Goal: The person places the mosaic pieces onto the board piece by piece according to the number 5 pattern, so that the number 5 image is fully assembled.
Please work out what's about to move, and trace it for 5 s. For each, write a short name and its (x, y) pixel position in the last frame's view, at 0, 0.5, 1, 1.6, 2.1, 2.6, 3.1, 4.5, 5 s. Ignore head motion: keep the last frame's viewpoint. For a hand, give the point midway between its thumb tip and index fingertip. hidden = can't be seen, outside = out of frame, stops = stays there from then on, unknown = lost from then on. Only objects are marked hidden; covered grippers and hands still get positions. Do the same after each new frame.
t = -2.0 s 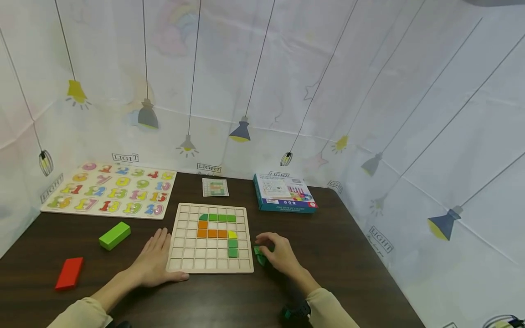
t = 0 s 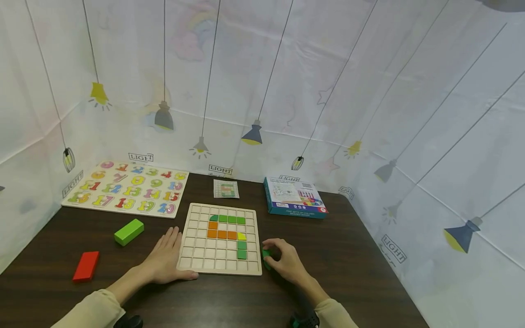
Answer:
green quarter-circle mosaic tile: (266, 253) (252, 258) (244, 262) stops
lime green square mosaic tile: (270, 251) (270, 251) (270, 251) (270, 251) (274, 250) (279, 250) (282, 249) (275, 244) hidden
right hand: (273, 248) (260, 252) (251, 256) (251, 256) (268, 248) (282, 245) (296, 241) (286, 241) (280, 246)

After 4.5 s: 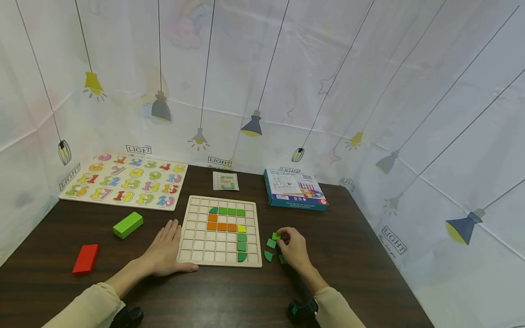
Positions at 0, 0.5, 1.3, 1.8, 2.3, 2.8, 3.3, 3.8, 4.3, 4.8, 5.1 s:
green square mosaic tile: (271, 243) (270, 243) (261, 240) (246, 245) (234, 252) (232, 256) stops
right hand: (286, 234) (280, 239) (272, 235) (257, 240) (245, 247) (244, 250) (251, 247) (276, 248) (286, 252) stops

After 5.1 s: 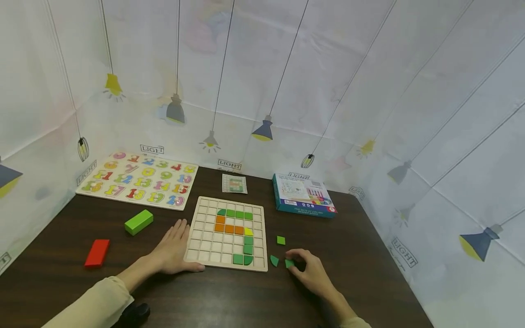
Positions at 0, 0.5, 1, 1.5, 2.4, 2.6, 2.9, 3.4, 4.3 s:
green square mosaic tile: (290, 263) (287, 260) (265, 253) (245, 253) (227, 258) stops
right hand: (296, 257) (293, 252) (274, 245) (254, 246) (236, 250) (235, 251) (236, 251) (259, 247) (280, 255)

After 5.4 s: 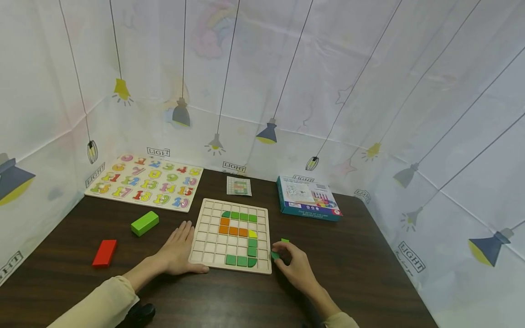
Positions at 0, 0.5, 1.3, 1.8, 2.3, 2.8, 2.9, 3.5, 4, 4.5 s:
green quarter-circle mosaic tile: (275, 256) (258, 252) (222, 257) stops
right hand: (283, 249) (267, 245) (232, 249) (228, 249) (228, 248) (249, 239) (257, 236) (287, 234) (292, 237) (293, 236)

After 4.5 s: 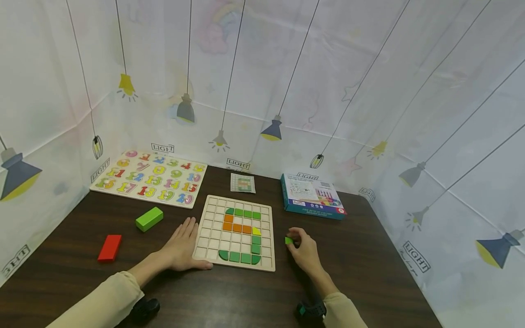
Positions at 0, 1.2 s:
lime green square mosaic tile: (289, 241) (246, 238)
right hand: (296, 234) (256, 230)

